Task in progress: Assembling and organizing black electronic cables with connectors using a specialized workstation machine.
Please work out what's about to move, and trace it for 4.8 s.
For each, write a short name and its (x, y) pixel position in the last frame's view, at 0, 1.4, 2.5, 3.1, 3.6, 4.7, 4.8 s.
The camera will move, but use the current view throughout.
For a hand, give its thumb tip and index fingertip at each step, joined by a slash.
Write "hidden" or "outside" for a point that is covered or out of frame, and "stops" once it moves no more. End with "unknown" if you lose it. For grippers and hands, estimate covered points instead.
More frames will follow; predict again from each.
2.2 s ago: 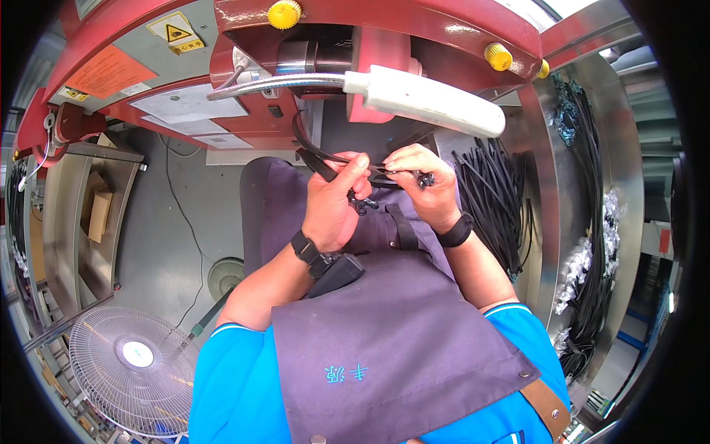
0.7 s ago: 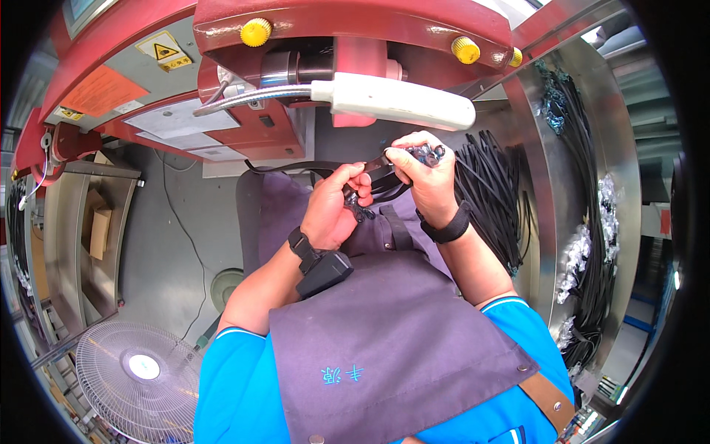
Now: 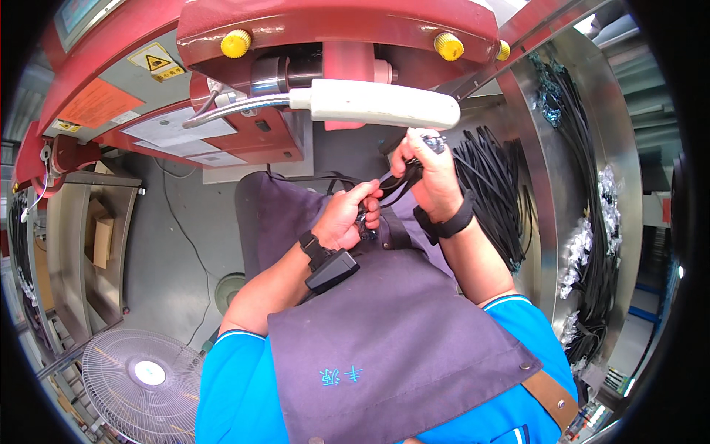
bundle of black straps with metal ends: (394, 186) (379, 197) (391, 190) (392, 189) (395, 186) stops
left hand: (374, 183)/(377, 195) (332, 167)/(344, 159) (341, 146)/(358, 145) (339, 146)/(348, 150) (346, 143)/(355, 145) stops
right hand: (411, 133)/(415, 146) (374, 172)/(371, 161) (383, 134)/(381, 132) (383, 133)/(377, 127) (392, 128)/(384, 121) (394, 125)/(390, 123) (395, 129)/(389, 126)

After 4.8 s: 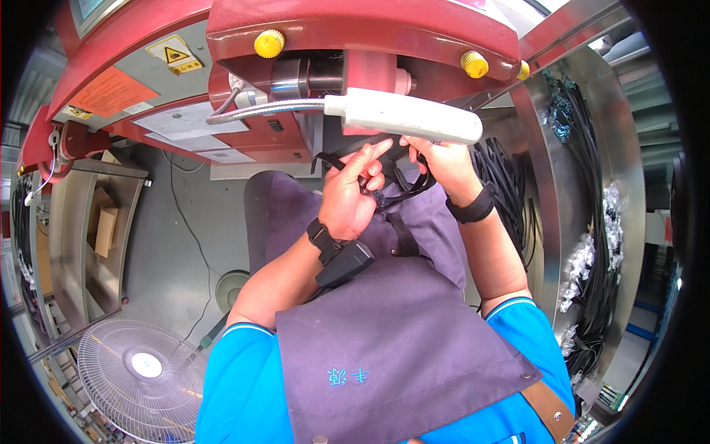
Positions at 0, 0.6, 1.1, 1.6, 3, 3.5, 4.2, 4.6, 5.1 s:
bundle of black straps with metal ends: (408, 189) (401, 192) (399, 181) (389, 177) (391, 179) (396, 185) stops
left hand: (363, 145)/(374, 151) (357, 146)/(366, 152) (366, 152)/(373, 154) (365, 153)/(371, 162) (358, 161)/(362, 152) (360, 154)/(368, 148) stops
right hand: (410, 136)/(405, 133) (400, 135)/(395, 134) (402, 149)/(399, 142) (390, 164)/(386, 152) (396, 161)/(400, 153) (398, 139)/(397, 140) (401, 132)/(398, 127) (398, 134)/(398, 137) (397, 133)/(396, 127)

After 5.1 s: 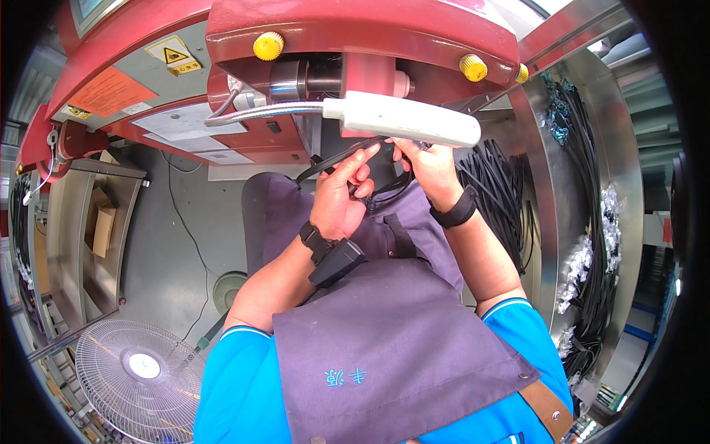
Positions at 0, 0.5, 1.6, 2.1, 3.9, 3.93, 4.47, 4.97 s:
bundle of black straps with metal ends: (392, 186) (393, 188) (395, 184) (392, 186) (392, 201) (392, 199) (400, 206) (384, 203)
left hand: (356, 152)/(367, 151) (358, 153)/(365, 155) (365, 156)/(371, 153) (354, 151)/(361, 155) (373, 173)/(371, 190) (373, 173)/(372, 189) (335, 161)/(351, 166) (334, 158)/(360, 149)
right hand: (395, 135)/(393, 129) (395, 136)/(394, 134) (405, 136)/(404, 139) (398, 137)/(396, 136) (390, 161)/(395, 156) (390, 160)/(394, 155) (420, 149)/(415, 138) (372, 185)/(367, 176)

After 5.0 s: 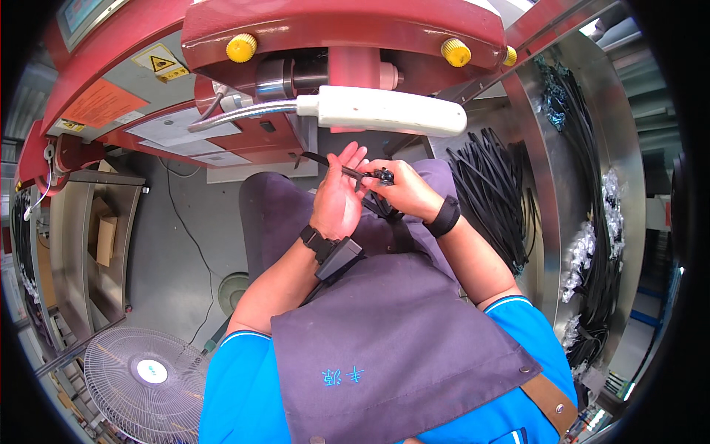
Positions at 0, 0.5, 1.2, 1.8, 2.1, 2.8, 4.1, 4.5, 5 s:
bundle of black straps with metal ends: (379, 198) (390, 188) (390, 190) (391, 183) (391, 181) (388, 179) (402, 182) (385, 190) (384, 189)
left hand: (327, 155)/(353, 144) (344, 159)/(353, 147) (348, 153)/(359, 149) (348, 146)/(361, 141) (352, 147)/(365, 143) (350, 145)/(363, 141) (368, 167)/(384, 160) (346, 186)/(349, 169) (349, 178)/(358, 160)
right hand: (367, 180)/(362, 171) (385, 154)/(384, 146) (385, 138)/(384, 128) (387, 129)/(385, 118) (391, 132)/(391, 122) (388, 130)/(389, 118) (397, 132)/(398, 131) (394, 165)/(394, 156) (389, 153)/(388, 146)

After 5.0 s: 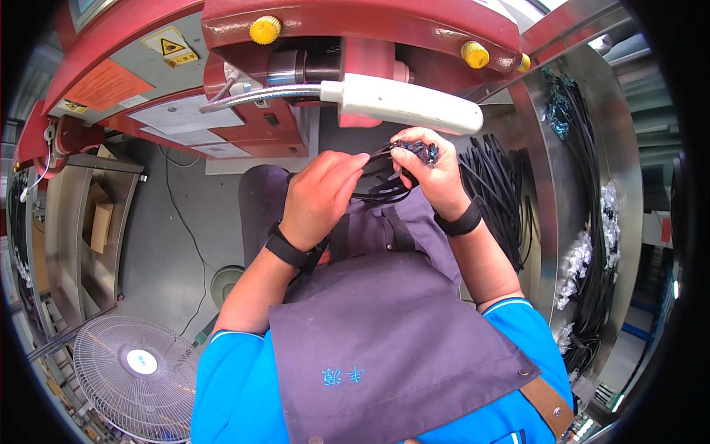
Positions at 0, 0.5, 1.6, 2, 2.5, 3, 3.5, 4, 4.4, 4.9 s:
bundle of black straps with metal ends: (388, 186) (391, 184) (393, 179) (386, 179) (384, 179) (383, 167) (390, 180) stops
left hand: (354, 173)/(365, 156) (341, 165)/(340, 147) (349, 163)/(344, 150) (355, 171)/(369, 157) (346, 164)/(353, 149) (355, 167)/(354, 168) (355, 170)/(354, 155) (354, 166)/(350, 147) (353, 157)/(347, 142) (355, 155)/(349, 141)
right hand: (395, 151)/(395, 145) (392, 129)/(392, 125) (404, 131)/(403, 124) (398, 151)/(396, 140) (384, 163)/(379, 140) (391, 167)/(386, 155) (394, 154)/(396, 141) (393, 135)/(390, 126) (393, 132)/(390, 120) (398, 128)/(393, 118)

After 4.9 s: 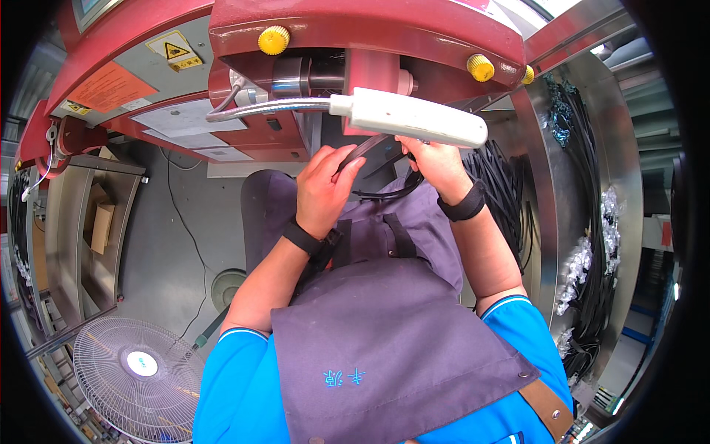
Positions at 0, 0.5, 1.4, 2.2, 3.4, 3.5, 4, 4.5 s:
right hand: (401, 136)/(396, 126) (397, 139)/(395, 123) (403, 137)/(400, 125) (402, 135)/(397, 126) (401, 163)/(402, 151) (400, 158)/(400, 147) (399, 137)/(394, 127) (400, 134)/(394, 119)

